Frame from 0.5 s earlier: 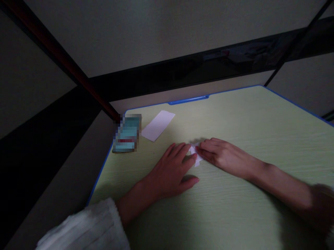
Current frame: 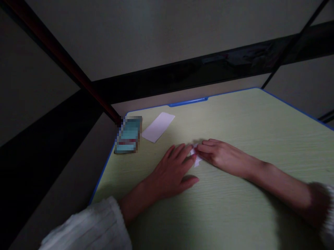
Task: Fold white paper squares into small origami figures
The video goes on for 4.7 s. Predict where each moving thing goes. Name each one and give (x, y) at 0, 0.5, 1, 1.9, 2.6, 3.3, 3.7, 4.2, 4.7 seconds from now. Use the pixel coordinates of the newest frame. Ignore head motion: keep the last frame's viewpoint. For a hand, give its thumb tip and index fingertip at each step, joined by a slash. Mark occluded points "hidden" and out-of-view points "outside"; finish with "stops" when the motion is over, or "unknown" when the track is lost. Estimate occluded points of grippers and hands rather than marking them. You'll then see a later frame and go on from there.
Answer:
right hand: (198, 155)/(198, 157) (200, 156)/(199, 157) (200, 154)/(198, 155) (205, 156)/(203, 159) (212, 159)/(206, 166) (201, 155)/(191, 149) (205, 155)/(198, 154) (218, 156)/(211, 163) (216, 158)/(216, 169)

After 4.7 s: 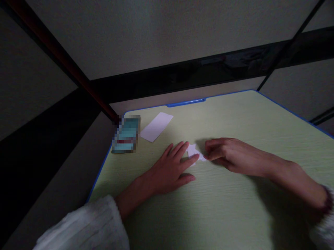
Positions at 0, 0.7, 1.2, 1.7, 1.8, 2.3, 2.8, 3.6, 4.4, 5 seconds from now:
left hand: (194, 179)/(199, 156) (193, 180)/(197, 149) (182, 159)/(186, 145) (184, 151)/(178, 139) (186, 151)/(179, 140) (186, 146)/(181, 157) (185, 146)/(178, 157) (182, 146)/(175, 158) (183, 146)/(178, 153) (180, 145)/(176, 158)
right hand: (212, 157)/(212, 168) (212, 159)/(205, 165) (194, 162)/(197, 153) (189, 164)/(195, 154) (188, 157)/(197, 154) (188, 161)/(193, 162) (187, 160)/(193, 162) (188, 158)/(195, 159) (189, 153)/(197, 156) (188, 154)/(196, 158)

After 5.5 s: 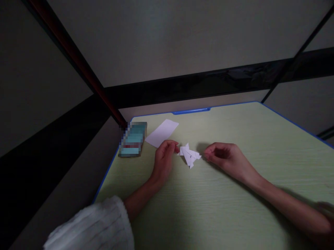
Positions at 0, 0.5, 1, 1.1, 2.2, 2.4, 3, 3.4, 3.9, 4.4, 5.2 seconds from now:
small white origami figure: (189, 156) (192, 158) (201, 143) (211, 136) (224, 123) (226, 122) (206, 136) (206, 136) (205, 135) (225, 122) (226, 119)
left hand: (175, 144)/(179, 145) (178, 150)/(177, 148) (179, 150)/(178, 150) (180, 150)/(178, 151) (182, 152)/(180, 152) (182, 152)/(180, 152) (181, 149)/(180, 155) (181, 150)/(181, 155) (181, 149)/(181, 155) (181, 150)/(181, 155) (168, 147)/(170, 147)
right hand: (204, 156)/(205, 158) (201, 164)/(200, 158) (211, 148)/(212, 147) (220, 140)/(219, 140) (212, 143)/(215, 133) (215, 139)/(217, 130) (214, 144)/(208, 138) (211, 152)/(206, 145) (212, 151)/(207, 147) (218, 138)/(216, 130) (223, 134)/(224, 129)

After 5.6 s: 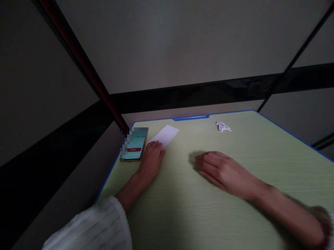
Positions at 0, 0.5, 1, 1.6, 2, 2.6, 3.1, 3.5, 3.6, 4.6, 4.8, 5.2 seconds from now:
white paper sheet: (163, 138) (164, 138) (163, 139) (199, 145) (195, 148) (200, 169) (194, 169) (196, 158) (196, 158) (196, 160) stops
left hand: (163, 151)/(163, 146) (162, 150)/(162, 152) (157, 148)/(161, 151) (166, 149)/(167, 153) (178, 158)/(171, 157) (187, 160)/(178, 148) (182, 155)/(178, 160) (191, 161)/(186, 162) (192, 162)/(190, 162) (192, 160)/(189, 171) stops
right hand: (201, 172)/(195, 168) (197, 184)/(189, 181) (198, 185)/(190, 181) (199, 169)/(195, 165) (207, 159)/(208, 156) (202, 177)/(198, 170) (203, 181)/(199, 174) (202, 160)/(208, 168) stops

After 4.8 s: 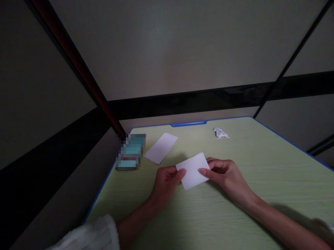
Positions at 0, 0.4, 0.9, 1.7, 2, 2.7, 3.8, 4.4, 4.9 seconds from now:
white paper sheet: (194, 171) (194, 171) (194, 171) (194, 171) (194, 171) (192, 173) (200, 185) (196, 176) (192, 175)
left hand: (189, 169)/(187, 180) (187, 168)/(186, 182) (187, 168)/(186, 182) (186, 169)/(184, 182) (186, 169)/(182, 183) (184, 168)/(181, 182) (194, 182)/(193, 196) (191, 176)/(189, 188) (188, 174)/(187, 183)
right hand: (199, 170)/(203, 177) (200, 170)/(204, 178) (200, 170)/(205, 178) (200, 171)/(207, 179) (199, 171)/(206, 179) (197, 171)/(205, 169) (199, 174)/(203, 160) (200, 169)/(204, 177) (199, 175)/(206, 172)

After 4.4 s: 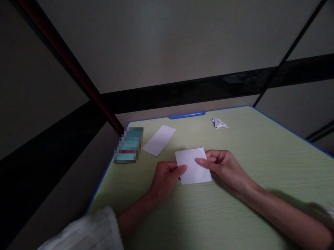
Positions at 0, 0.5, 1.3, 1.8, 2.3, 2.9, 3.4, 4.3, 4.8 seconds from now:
white paper sheet: (193, 165) (190, 165) (192, 164) (202, 189) (196, 190) (189, 174) (200, 194) (210, 196) (210, 184)
left hand: (188, 166)/(187, 178) (186, 164)/(185, 173) (187, 167)/(187, 174) (191, 174)/(186, 183) (188, 168)/(175, 182) (177, 159)/(171, 173) (193, 175)/(190, 185) (192, 180)/(191, 187) (185, 166)/(189, 171)
right hand: (197, 159)/(201, 166) (196, 164)/(203, 162) (199, 159)/(197, 144) (191, 170)/(197, 173) (194, 170)/(201, 178) (199, 152)/(199, 157) (192, 169)/(205, 177) (202, 167)/(214, 172) (207, 158)/(220, 165)

